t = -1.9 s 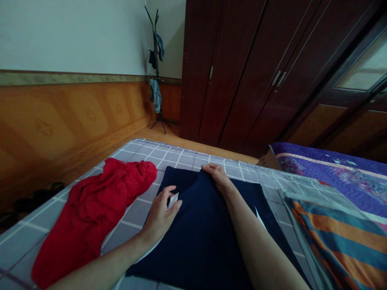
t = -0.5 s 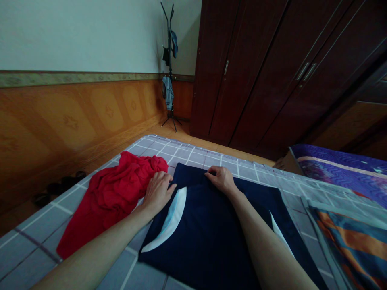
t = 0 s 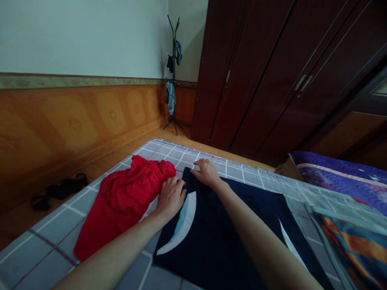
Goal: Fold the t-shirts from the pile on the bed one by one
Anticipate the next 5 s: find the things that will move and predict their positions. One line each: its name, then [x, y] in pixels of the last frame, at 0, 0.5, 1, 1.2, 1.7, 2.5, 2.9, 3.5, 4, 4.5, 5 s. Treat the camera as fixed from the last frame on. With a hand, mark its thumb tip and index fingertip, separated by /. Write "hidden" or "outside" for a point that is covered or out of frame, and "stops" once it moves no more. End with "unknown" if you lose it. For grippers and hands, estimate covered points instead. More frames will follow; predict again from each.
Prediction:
navy blue t-shirt: [225, 230] [225, 233] [237, 238] [237, 238] [237, 238] [237, 238] [237, 238] [237, 238] [237, 238] [231, 235] [224, 232]
left hand: [184, 190]/[186, 187] [187, 187]/[184, 192] [199, 203]/[200, 198] [214, 239]/[222, 218] [222, 278]/[241, 247] [222, 287]/[236, 244] outside/[240, 250] [221, 250]/[228, 219] [197, 250]/[205, 215] [185, 250]/[196, 224] [186, 245]/[196, 224]
right hand: [192, 170]/[194, 165] [201, 184]/[200, 176] outside/[183, 257] outside/[200, 253] outside/[279, 271] [273, 244]/[280, 222] [243, 228]/[243, 206] [280, 270]/[276, 240] [306, 269]/[311, 250] unknown

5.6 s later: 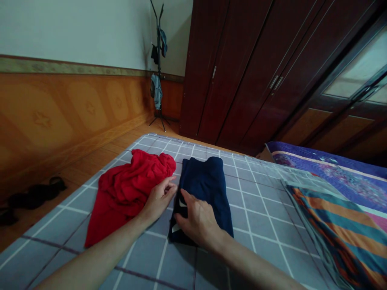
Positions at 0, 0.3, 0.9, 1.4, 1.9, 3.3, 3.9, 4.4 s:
navy blue t-shirt: [204, 192] [206, 193] [203, 195] [202, 197] [202, 203] [206, 200] stops
left hand: [177, 186]/[178, 178] [184, 172]/[184, 168] [188, 159]/[187, 159] [187, 159]/[188, 157] [205, 169]/[204, 164] [238, 258]/[239, 260] [240, 253]/[240, 253] [235, 246]/[237, 250]
right hand: [179, 214]/[179, 193] [184, 226]/[187, 195] [193, 232]/[185, 223] [190, 244]/[180, 228] [218, 186]/[214, 176] [220, 170]/[219, 169] stops

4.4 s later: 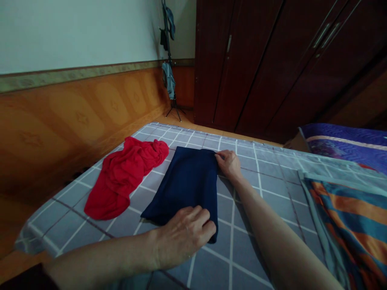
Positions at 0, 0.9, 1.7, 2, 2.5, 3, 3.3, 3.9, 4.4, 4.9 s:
left hand: [204, 233]/[206, 237] [155, 195]/[146, 203] [163, 184]/[161, 189] [173, 171]/[169, 175] [169, 169]/[171, 166] [170, 171]/[175, 163] [174, 175]/[179, 164] [199, 233]/[216, 220] [197, 232]/[213, 204] [185, 195]/[186, 170]
right hand: [216, 155]/[215, 155] [217, 155]/[215, 155] [216, 155]/[215, 156] [217, 156]/[215, 156] [216, 155]/[214, 157] [217, 155]/[215, 156] [217, 155]/[215, 156] [217, 155]/[214, 156] [203, 156]/[209, 144] [190, 169]/[192, 156]

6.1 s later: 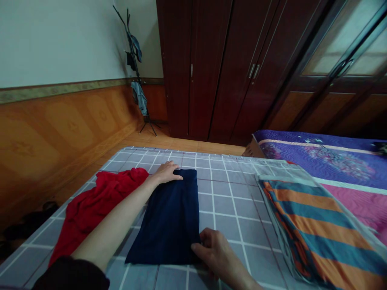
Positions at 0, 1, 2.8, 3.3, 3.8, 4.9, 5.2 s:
navy blue t-shirt: [171, 216] [269, 249] [278, 198] stops
red t-shirt with cartoon eyes: [94, 205] [94, 205] [94, 205] [94, 205] [94, 220] [162, 223] [169, 224]
left hand: [182, 178]/[180, 169] [237, 181]/[231, 177] [267, 271]/[268, 237] [135, 189]/[134, 177] [123, 188]/[124, 185] [136, 189]/[136, 199] [153, 213]/[154, 207]
right hand: [193, 245]/[197, 245] outside [325, 209]/[330, 199] [216, 211]/[216, 191] [201, 220]/[197, 206] [210, 204]/[206, 197] [220, 195]/[217, 193]

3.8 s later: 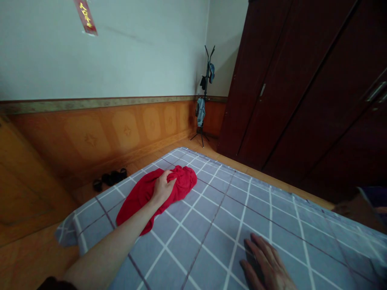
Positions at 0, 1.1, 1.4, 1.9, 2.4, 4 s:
red t-shirt with cartoon eyes: [154, 193] [205, 230] [209, 237] [202, 229] [202, 244] [196, 202]
left hand: [177, 179]/[177, 177] [190, 184]/[187, 194] [197, 216]/[198, 212] unknown
right hand: [247, 266]/[245, 243] [274, 252]/[266, 239] [293, 250]/[285, 245] outside [256, 272]/[244, 241] [262, 260]/[258, 231]

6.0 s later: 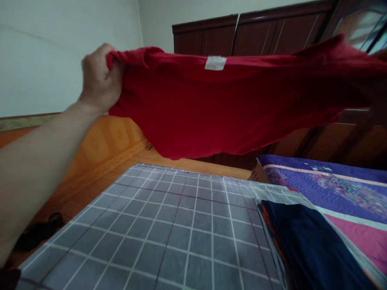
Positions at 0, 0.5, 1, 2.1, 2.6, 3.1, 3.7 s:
red t-shirt with cartoon eyes: [224, 105] [193, 231] [188, 241] [194, 222] [194, 220] [195, 221] [194, 218]
left hand: [125, 58]/[127, 65] [116, 262]/[122, 262] unknown

